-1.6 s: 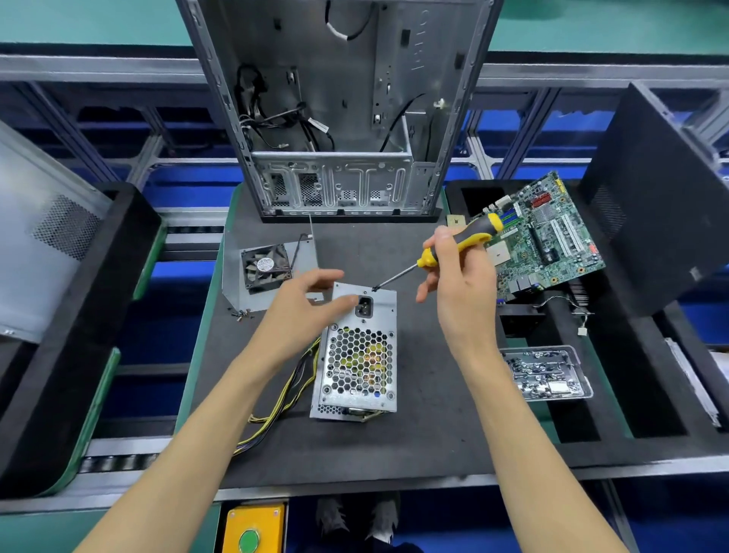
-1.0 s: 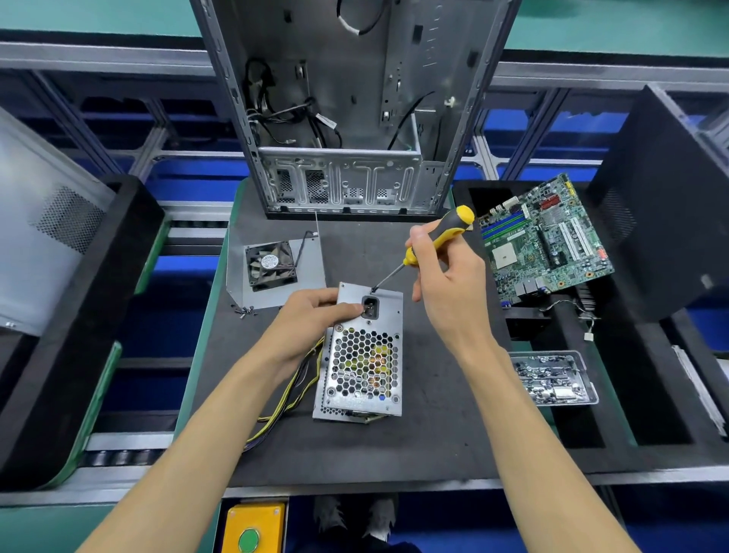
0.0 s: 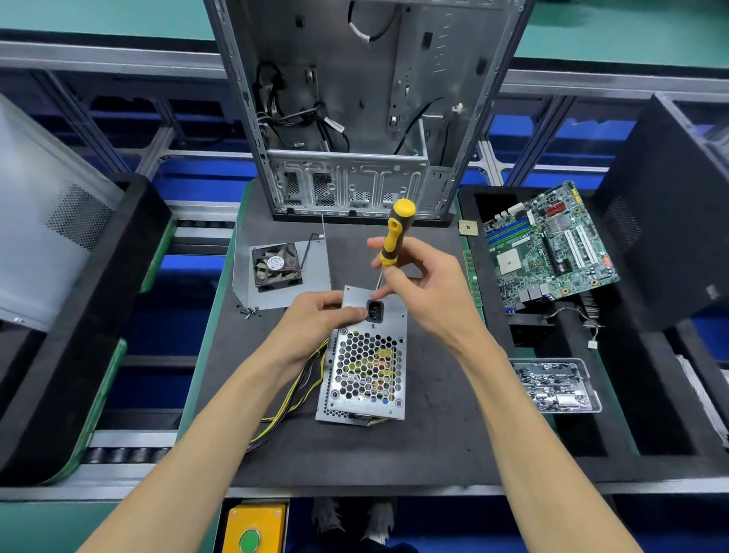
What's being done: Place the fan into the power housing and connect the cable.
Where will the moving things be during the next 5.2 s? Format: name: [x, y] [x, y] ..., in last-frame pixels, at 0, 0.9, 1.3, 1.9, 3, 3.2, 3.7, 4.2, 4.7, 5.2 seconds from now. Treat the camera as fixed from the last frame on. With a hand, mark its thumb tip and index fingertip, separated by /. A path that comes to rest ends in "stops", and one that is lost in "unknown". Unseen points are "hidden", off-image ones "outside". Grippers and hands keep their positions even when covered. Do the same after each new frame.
yellow and black screwdriver: [391, 247] [395, 246] [412, 251] [407, 261] [393, 249] [403, 244] [408, 235] [393, 239] [341, 238] [351, 240]
left hand: [366, 312]/[372, 302] [363, 312]/[363, 301] [365, 311]/[367, 302] [358, 288]/[362, 291] [413, 242]/[418, 209] [406, 237]/[429, 196] [415, 235]/[433, 195] [279, 255]/[301, 242] [279, 316]/[282, 315] [284, 308]/[289, 311]
right hand: [388, 265]/[373, 245] [385, 271]/[380, 267] [383, 262]/[402, 280] [370, 258]/[412, 289] [375, 276]/[377, 280] [386, 261]/[379, 238] [384, 248]/[390, 222] [385, 226]/[371, 211] [349, 213]/[348, 224] [360, 216]/[359, 228]

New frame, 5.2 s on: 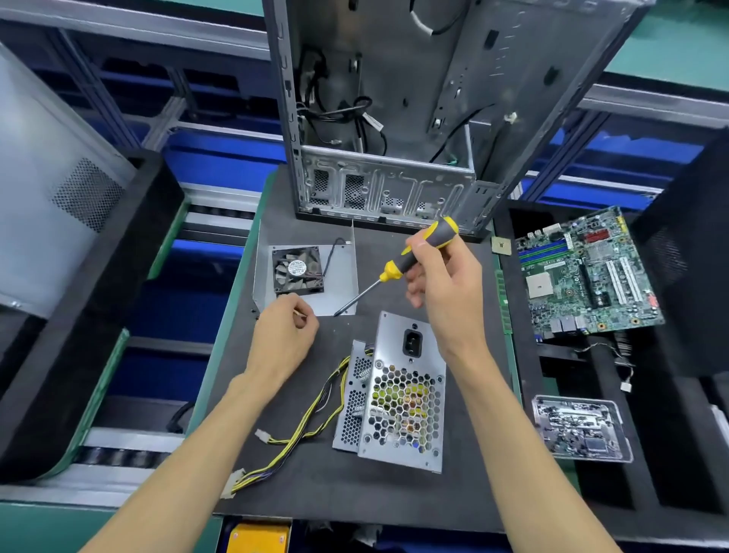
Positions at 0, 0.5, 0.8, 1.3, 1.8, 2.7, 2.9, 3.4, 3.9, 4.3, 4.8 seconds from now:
yellow and black screwdriver: [400, 265] [430, 256] [447, 266] [512, 289] [509, 326] [481, 325] [461, 325] [411, 309] [463, 333] [454, 321] [443, 321]
small black screw: [303, 316] [353, 284] [369, 293] [426, 322] [441, 374] [429, 377] [427, 377] [421, 372] [415, 367] [415, 368] hidden
left hand: [305, 319]/[311, 323] [345, 291]/[353, 288] [359, 298]/[368, 291] [415, 319]/[420, 306] [386, 351]/[392, 360] [383, 352]/[396, 361] [383, 350]/[394, 357] [384, 352]/[399, 360] [384, 351]/[400, 359] [383, 339]/[395, 347] [490, 360]/[461, 319]
right hand: [413, 239]/[410, 252] [455, 236]/[446, 250] [473, 246]/[461, 260] [507, 282]/[482, 286] [495, 318]/[480, 323] [462, 316]/[455, 326] [436, 326]/[443, 331] [408, 346]/[418, 352] [410, 329]/[455, 377] [405, 320]/[434, 375] [398, 328]/[446, 364]

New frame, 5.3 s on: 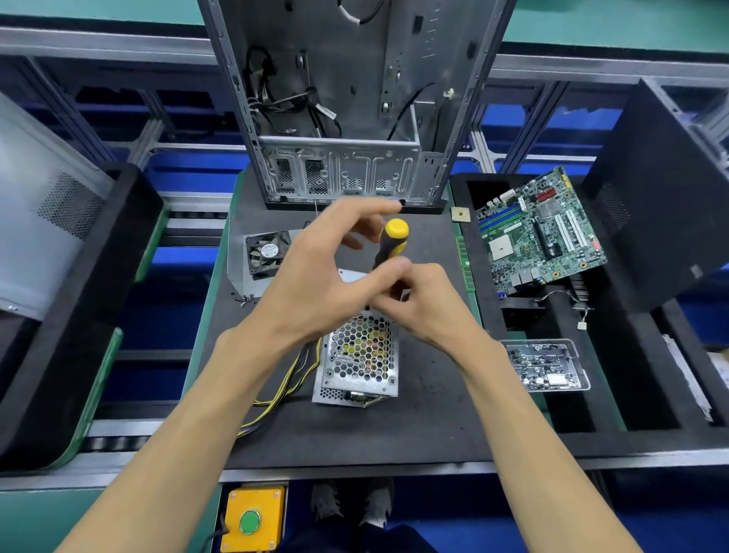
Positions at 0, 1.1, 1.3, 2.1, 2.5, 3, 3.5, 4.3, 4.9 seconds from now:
yellow and black screwdriver: [388, 257] [392, 256] [403, 255] [464, 231] [435, 284] [477, 314] [443, 315] [360, 251] [352, 264]
metal power supply housing with cables: [360, 340] [360, 340] [360, 340] [360, 340] [390, 349] [408, 358] [375, 354] stops
left hand: [393, 258]/[400, 209] [399, 244]/[422, 196] [396, 246]/[429, 223] [316, 246]/[325, 245] [399, 332]/[393, 325] [334, 320]/[339, 338] [304, 314]/[323, 325] [259, 287]/[269, 294] [284, 274]/[269, 226]
right hand: [366, 294]/[376, 300] [364, 284]/[388, 284] [379, 273]/[375, 270] [436, 230]/[428, 250] [378, 292]/[425, 293] [447, 308]/[454, 318] [414, 312]/[419, 318] [358, 256]/[361, 255] [352, 270]/[359, 263]

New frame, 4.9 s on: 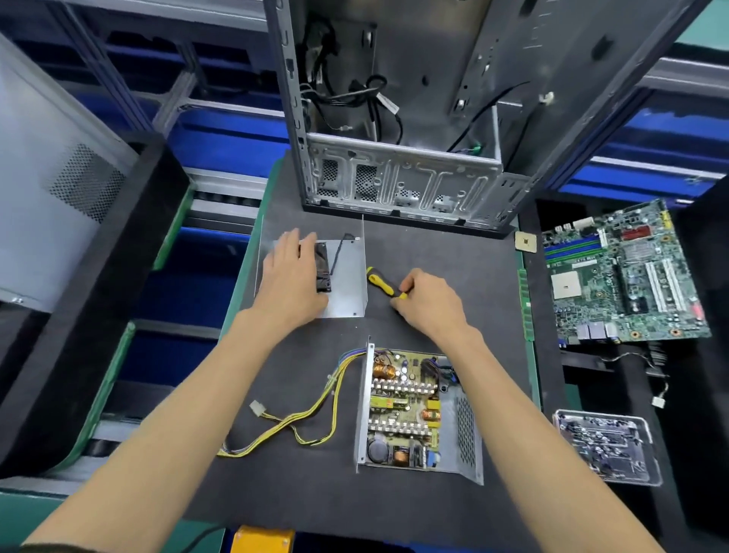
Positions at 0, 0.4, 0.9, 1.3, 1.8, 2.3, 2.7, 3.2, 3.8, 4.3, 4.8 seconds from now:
yellow and black screwdriver: [399, 296] [405, 264] [395, 249] [425, 315] [440, 324] stops
black cooling fan: [310, 267] [319, 275] [332, 256] [399, 309] [438, 353] [482, 365] [494, 367] [498, 370] [511, 342] [496, 344] [485, 401]
left hand: [317, 296]/[307, 237] [326, 301]/[306, 258] [359, 270]/[325, 210] [414, 338]/[399, 261] [435, 391]/[430, 303] [419, 378]/[433, 311] [457, 316]/[455, 319] [477, 276]/[477, 282] [426, 400]/[431, 340] [418, 391]/[443, 348] [412, 363]/[449, 339]
right hand: [395, 299]/[404, 291] [390, 263]/[400, 276] [390, 248]/[394, 263] [422, 321]/[433, 317] [459, 290]/[449, 294] [499, 361]/[501, 358] [501, 360]/[531, 372] [499, 392]/[501, 314] [519, 319]/[509, 330] [512, 323]/[484, 307] [483, 375]/[465, 345]

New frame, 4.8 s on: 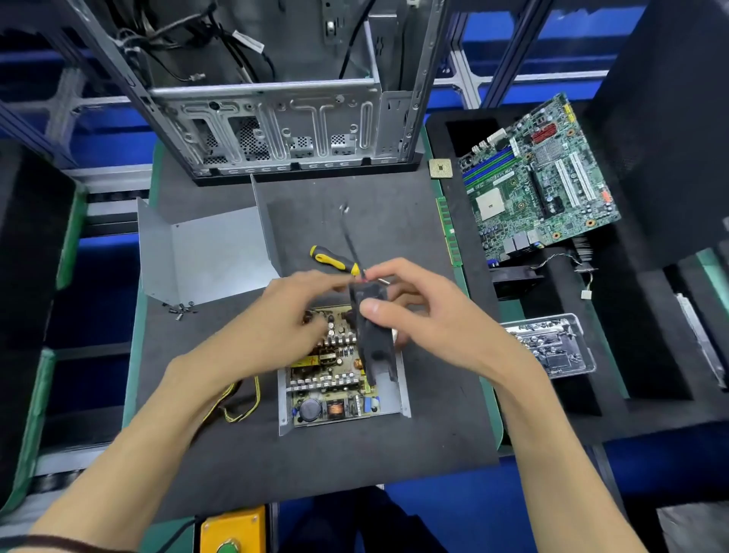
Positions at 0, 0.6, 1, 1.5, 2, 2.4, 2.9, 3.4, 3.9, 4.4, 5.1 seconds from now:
black cooling fan: [374, 331] [375, 378] [383, 378] [385, 369] [387, 368] [389, 370] [389, 370] [388, 376] [387, 370] stops
left hand: [324, 315]/[358, 282] [375, 343]/[367, 338] [390, 349]/[384, 332] [382, 355]/[364, 347] [389, 362]/[374, 376] [389, 365]/[378, 384] [330, 291]/[349, 266] [354, 292]/[360, 294] [352, 293]/[369, 297] [351, 291]/[367, 295] [359, 305]/[367, 308]
right hand: [364, 305]/[358, 281] [390, 323]/[409, 332] [380, 370]/[394, 333] [380, 375]/[392, 336] [398, 343]/[388, 335] [392, 344]/[387, 334] [380, 353]/[392, 317] [380, 358]/[386, 315] [378, 356]/[388, 309] stops

